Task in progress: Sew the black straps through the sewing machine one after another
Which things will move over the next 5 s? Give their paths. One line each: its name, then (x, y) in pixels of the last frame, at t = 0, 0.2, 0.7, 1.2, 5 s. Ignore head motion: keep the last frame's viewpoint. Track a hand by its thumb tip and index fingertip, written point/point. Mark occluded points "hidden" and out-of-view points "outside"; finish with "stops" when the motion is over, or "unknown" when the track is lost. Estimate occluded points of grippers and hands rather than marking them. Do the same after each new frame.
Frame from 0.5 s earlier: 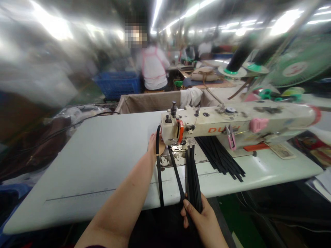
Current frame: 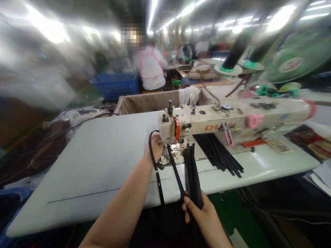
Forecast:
bunch of black straps: (193, 180) (193, 182) (197, 187) (200, 188) (197, 181)
black strap: (152, 150) (153, 173) (165, 170) (164, 170) hidden
black strap: (176, 172) (175, 175) (173, 166) (171, 158) hidden
left hand: (163, 141)/(166, 140) (165, 153)/(169, 150) (168, 156)/(171, 152) (169, 155)/(171, 152) (171, 159)/(173, 154)
right hand: (184, 193)/(186, 194) (187, 190)/(188, 204) (193, 197)/(187, 197) (193, 198)/(191, 197) (186, 200)/(188, 196)

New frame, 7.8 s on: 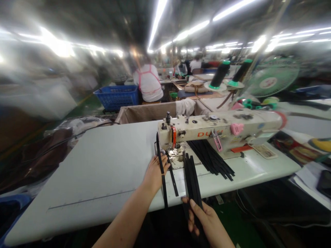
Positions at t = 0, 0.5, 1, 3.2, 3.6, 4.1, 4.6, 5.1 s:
bunch of black straps: (192, 186) (198, 191) (193, 190) (187, 185) (187, 186) (188, 191) (189, 193) (188, 190)
black strap: (161, 165) (165, 172) (164, 175) hidden hidden hidden hidden hidden
black strap: (172, 176) (170, 165) hidden hidden (149, 165) (165, 175) (164, 169) (164, 174)
black strap: hidden (189, 182) (181, 181) (173, 175) (173, 176) (173, 176) (170, 165) hidden
right hand: (190, 198)/(185, 203) (193, 201)/(191, 204) (188, 206)/(189, 205) (180, 198)/(182, 204) (181, 198)/(182, 203) (186, 203)/(182, 209) (185, 204)/(184, 208) (182, 202)/(181, 198)

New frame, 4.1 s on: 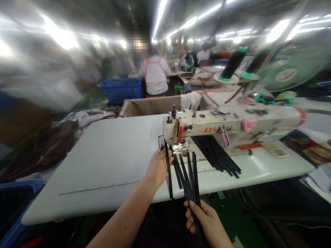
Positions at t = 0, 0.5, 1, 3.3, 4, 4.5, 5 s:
black strap: (176, 170) (174, 159) hidden (159, 156) (169, 152) (167, 156) (169, 166)
black strap: hidden (182, 177) (180, 174) hidden (177, 165) hidden hidden
left hand: (171, 157)/(174, 153) (172, 157)/(174, 153) (172, 157)/(173, 154) (169, 150)/(172, 148) (173, 157)/(175, 150) stops
right hand: (190, 198)/(185, 203) (189, 199)/(188, 202) (186, 197)/(184, 192) unknown

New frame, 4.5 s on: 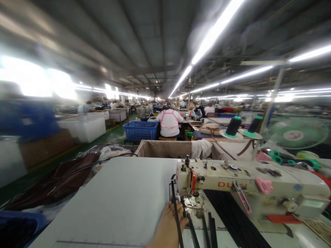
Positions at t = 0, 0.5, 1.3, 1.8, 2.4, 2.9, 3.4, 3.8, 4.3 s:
bunch of black straps: hidden outside outside (205, 247) outside outside outside outside outside
black strap: (176, 214) (178, 230) hidden hidden hidden hidden hidden hidden hidden
black strap: hidden hidden hidden hidden (173, 207) (177, 232) (177, 226) (173, 233) (175, 234)
black strap: hidden outside (189, 236) (188, 235) (188, 235) (188, 243) (184, 220) (181, 205) hidden

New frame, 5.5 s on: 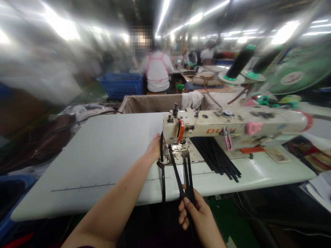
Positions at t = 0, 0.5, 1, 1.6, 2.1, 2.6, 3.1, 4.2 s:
bunch of black straps: (189, 180) (187, 179) (188, 178) (189, 178) (205, 153) (201, 148) (199, 149) (193, 154)
bunch of black straps: (207, 154) (207, 154) (207, 154) (207, 154) (207, 154) (206, 149) (204, 149) (195, 155)
black strap: hidden hidden (162, 148) (164, 158) (166, 168) (165, 169) (165, 168) (163, 162)
black strap: (176, 173) (175, 170) (175, 171) (175, 172) (173, 164) (172, 153) hidden hidden
right hand: (182, 195)/(183, 187) (180, 190)/(183, 186) (180, 189)/(182, 187) (184, 188)/(183, 188) (206, 160)/(208, 152) (203, 156)/(207, 151) (203, 157)/(206, 152) (201, 161)/(205, 154)

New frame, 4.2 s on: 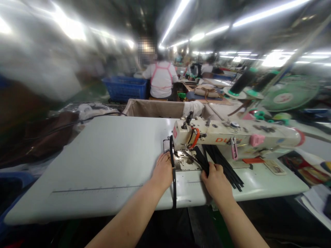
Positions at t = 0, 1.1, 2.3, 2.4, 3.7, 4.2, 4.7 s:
bunch of black straps: (197, 161) (212, 163) (218, 167) (218, 167) hidden hidden hidden
bunch of black straps: (204, 162) (204, 175) (215, 174) (215, 174) hidden hidden hidden
left hand: (173, 164)/(177, 157) (172, 171)/(178, 160) (168, 167)/(173, 162) (168, 167)/(173, 161) (169, 168)/(173, 155) stops
right hand: (205, 169)/(208, 163) (215, 165)/(214, 162) (221, 169)/(216, 172) (223, 170)/(218, 171) unknown

